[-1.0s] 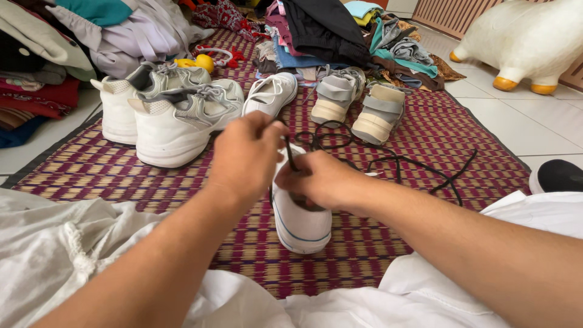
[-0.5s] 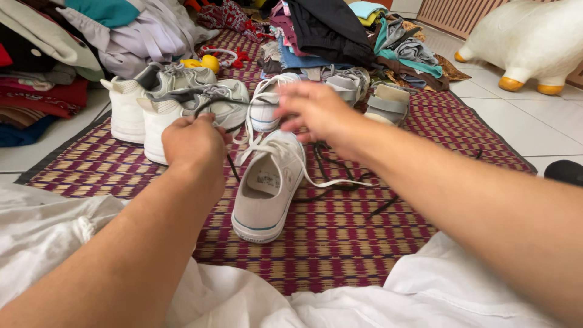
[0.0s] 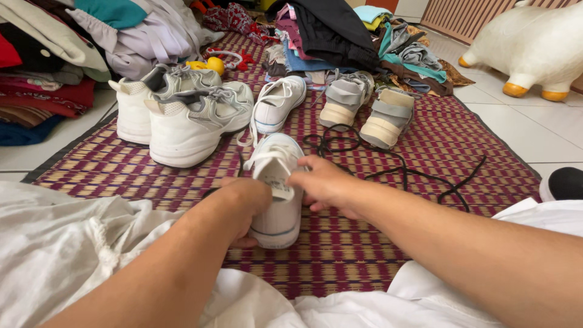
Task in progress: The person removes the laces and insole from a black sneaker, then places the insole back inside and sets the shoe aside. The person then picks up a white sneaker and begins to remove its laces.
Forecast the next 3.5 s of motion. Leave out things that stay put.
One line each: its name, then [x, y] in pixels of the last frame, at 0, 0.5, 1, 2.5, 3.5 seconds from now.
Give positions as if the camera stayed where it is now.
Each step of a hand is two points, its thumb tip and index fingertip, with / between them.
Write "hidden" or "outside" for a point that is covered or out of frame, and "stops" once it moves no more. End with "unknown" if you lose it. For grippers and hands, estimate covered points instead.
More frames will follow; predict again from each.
white canvas sneaker with blue trim: [276, 190] [239, 123] [273, 176] [285, 208] [285, 221]
black shoelace: [392, 169] [381, 171] [406, 175] [436, 185] [436, 185]
left hand: [261, 182]/[245, 183] [231, 151]/[223, 143] [257, 184]/[252, 176] [281, 188]/[284, 172] [292, 155]/[283, 153]
right hand: [295, 176]/[302, 163] [332, 205]/[340, 205] [413, 142]/[413, 129] [391, 143]/[392, 148] [310, 189]/[309, 193]

